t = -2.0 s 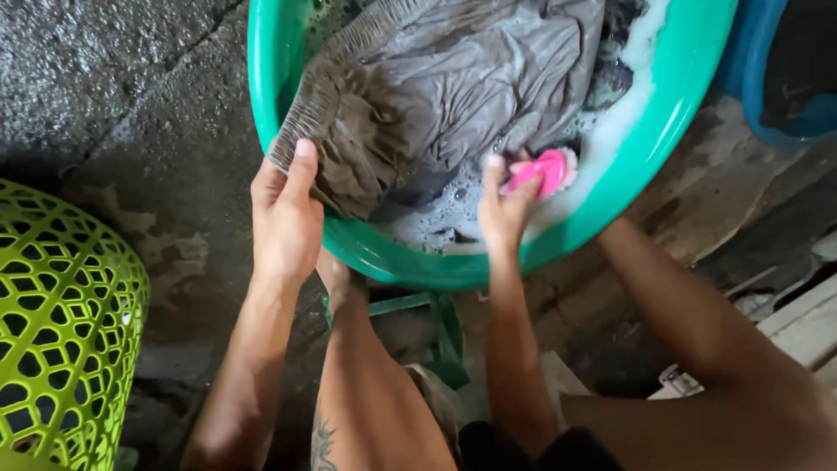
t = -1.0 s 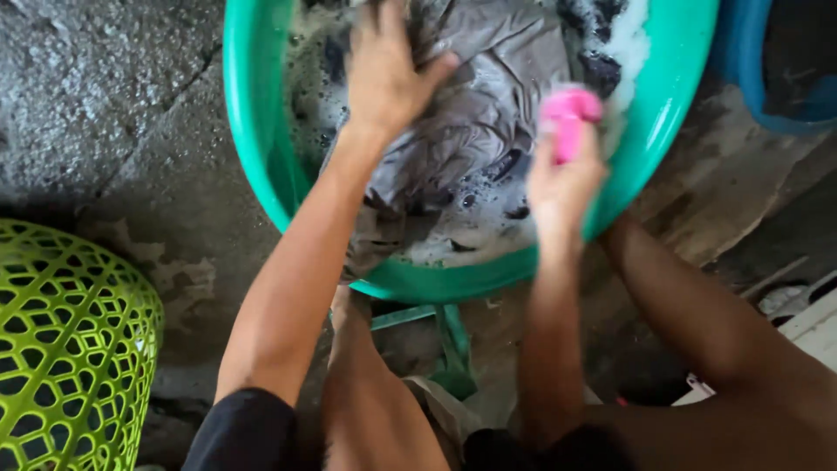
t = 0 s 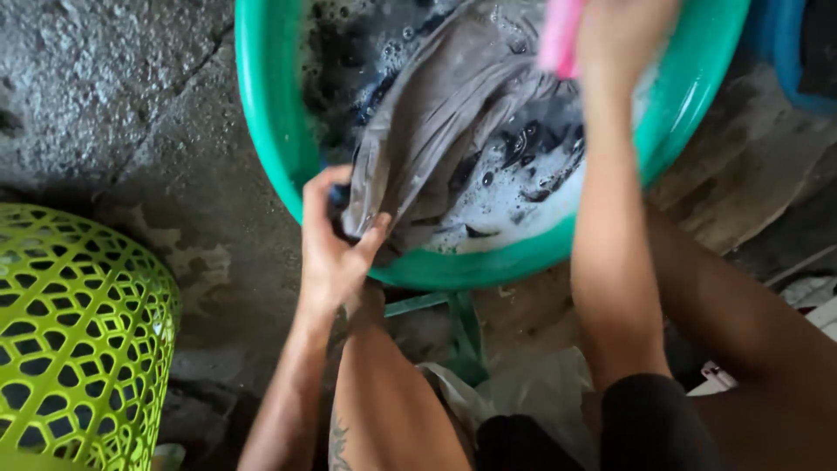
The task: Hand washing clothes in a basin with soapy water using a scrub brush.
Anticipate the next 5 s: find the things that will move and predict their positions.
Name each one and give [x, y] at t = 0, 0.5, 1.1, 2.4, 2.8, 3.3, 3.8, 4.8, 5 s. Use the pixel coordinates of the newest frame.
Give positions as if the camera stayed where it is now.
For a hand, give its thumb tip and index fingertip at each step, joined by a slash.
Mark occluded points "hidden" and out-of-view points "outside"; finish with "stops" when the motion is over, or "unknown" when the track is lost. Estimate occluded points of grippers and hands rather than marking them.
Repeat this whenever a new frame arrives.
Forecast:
gray-brown shorts: [438, 118] [427, 156] [442, 140] [459, 115] [406, 174] [418, 127] [455, 104] [430, 167] [400, 157]
pink scrub brush: [437, 83] [477, 41] [416, 138] [429, 143] [463, 91] [449, 143] [361, 141] [478, 69] outside
left hand: [388, 215]/[358, 191] [361, 286]/[337, 286] [361, 253]/[361, 261] [310, 231]/[322, 245] [281, 233]/[329, 213] [317, 226]/[303, 199] [326, 200]/[342, 221] [308, 240]/[335, 244] [286, 274]/[270, 278]

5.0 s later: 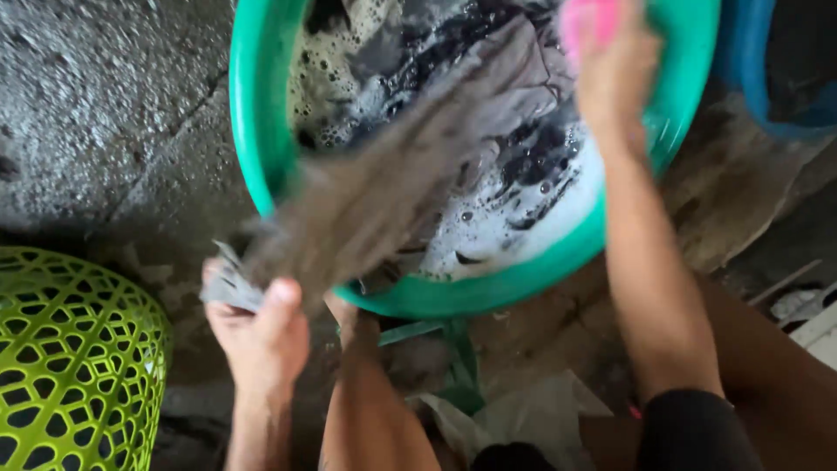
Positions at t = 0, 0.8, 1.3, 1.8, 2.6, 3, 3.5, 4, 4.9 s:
gray-brown shorts: [386, 177] [380, 177] [423, 136] [418, 162] [411, 182] [427, 153] [418, 148] [418, 140] [381, 157]
pink scrub brush: [588, 26] [498, 103] [546, 124] [543, 171] [543, 171] [543, 171] [573, 123] [547, 121] [387, 113]
left hand: [275, 294]/[259, 298] [319, 256]/[306, 232] [358, 299]/[334, 263] [338, 228]/[337, 179] [345, 281]/[312, 284] [308, 255]/[288, 232] [325, 276]/[303, 239] [350, 277]/[327, 255] [257, 229]/[278, 242]
right hand: [584, 33]/[605, 20] [502, 96]/[513, 95] [549, 120]/[561, 76] [487, 109]/[499, 92] [503, 126]/[501, 106] [585, 35]/[583, 36] [536, 148]/[561, 141] [536, 151]/[566, 128] [391, 137]/[401, 92]

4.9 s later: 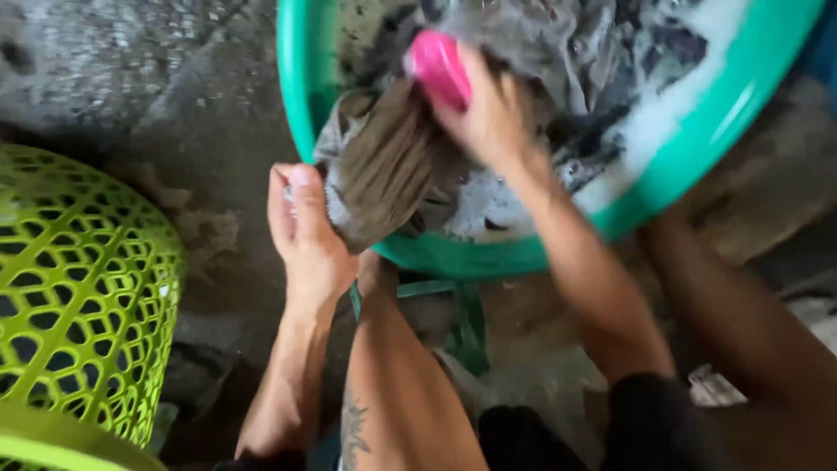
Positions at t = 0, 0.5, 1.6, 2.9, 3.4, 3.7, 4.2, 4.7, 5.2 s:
gray-brown shorts: [425, 118] [427, 109] [435, 63] [443, 93] [426, 123] [454, 109] [442, 119] [477, 123] [490, 119]
pink scrub brush: [439, 69] [629, 30] [420, 168] [711, 41] [694, 69] [694, 69] [694, 69] [694, 69] [668, 69]
left hand: [292, 179]/[311, 196] [315, 187]/[295, 167] [284, 24]/outside [393, 228]/[365, 197] [430, 245]/[378, 149] [342, 177]/[345, 142] [367, 203]/[342, 138] [395, 176]/[383, 138] [439, 213]/[422, 156]
right hand: [432, 102]/[449, 53] [619, 27]/[658, 3] [400, 190]/[426, 150] [621, 54]/[668, 38] [538, 117]/[519, 124] [562, 133]/[554, 83] [535, 154]/[533, 117] [624, 172]/[639, 139] [582, 47]/[610, 32]

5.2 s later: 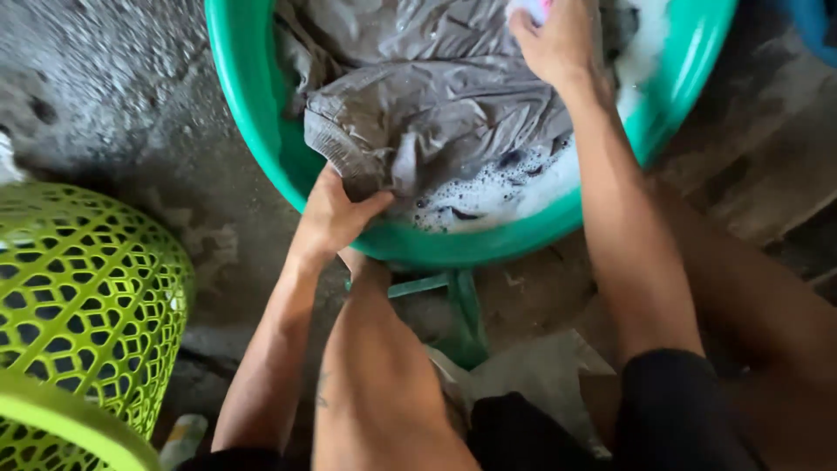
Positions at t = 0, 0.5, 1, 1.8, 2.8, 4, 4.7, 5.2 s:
gray-brown shorts: [425, 98] [442, 71] [420, 42] [436, 132] [396, 139] [362, 134] [348, 150] [372, 125]
pink scrub brush: [530, 10] [566, 124] [574, 139] [376, 276] [529, 52] [303, 251] [244, 353] [253, 257]
left hand: [389, 195]/[369, 143] [345, 157]/[317, 138] [334, 108]/[314, 120] [404, 190]/[399, 185] [344, 219]/[326, 179] [342, 193]/[312, 159] [260, 192]/[285, 153] [259, 180]/[290, 157]
right hand: [521, 17]/outside [503, 108]/[519, 100] [495, 115]/[521, 92] [420, 175]/[433, 157] outside [435, 103]/[456, 66] [370, 186]/[382, 156] [319, 183]/[329, 138]

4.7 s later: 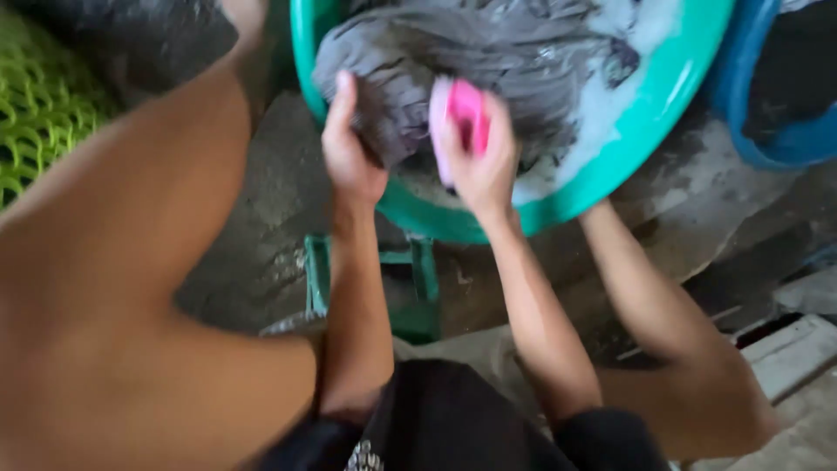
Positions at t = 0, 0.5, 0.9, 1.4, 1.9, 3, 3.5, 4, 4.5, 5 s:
gray-brown shorts: [438, 72] [449, 69] [433, 72] [480, 48] [459, 70] [454, 71] [495, 64] [459, 80] [470, 56] [449, 68]
pink scrub brush: [458, 124] [375, 93] [561, 72] [435, 80] [622, 25] [584, 23] [433, 91] [464, 175] [432, 74] [613, 31]
left hand: [335, 77]/[372, 52] [323, 73]/[351, 70] [292, 72]/[326, 68] [398, 123]/[401, 98] [368, 98]/[374, 87] [357, 157]/[365, 102] [356, 84]/[388, 75] [322, 79]/[345, 52] [336, 72]/[352, 60] [287, 61]/[317, 30]
right hand: [436, 118]/[457, 95] [373, 105]/[402, 64] [543, 75]/[572, 58] [432, 78]/[449, 44] [597, 34]/[642, 2] [569, 34]/outside [434, 82]/[445, 40] [450, 177]/[456, 152] [420, 79]/[443, 43] [592, 24]/[624, 11]

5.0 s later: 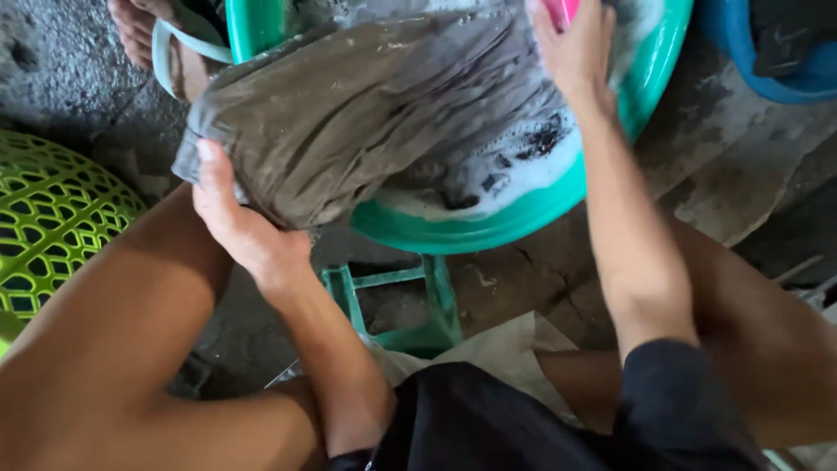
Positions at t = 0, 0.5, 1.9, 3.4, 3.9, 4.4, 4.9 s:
gray-brown shorts: [366, 111] [323, 115] [360, 118] [370, 124] [416, 90] [367, 164] [359, 163]
pink scrub brush: [560, 12] [442, 78] [488, 57] [540, 9] [360, 79] [363, 69] [366, 60]
left hand: [197, 150]/[229, 108] [154, 169]/[197, 119] [296, 150]/[264, 119] [242, 160]/[260, 125] [324, 155]/[325, 197] [180, 73]/[143, 72] [160, 54]/[126, 41]
right hand: [537, 10]/outside [433, 86]/[442, 57] [472, 54]/[487, 26] [519, 17]/[543, 0] [362, 80]/[380, 48] unknown

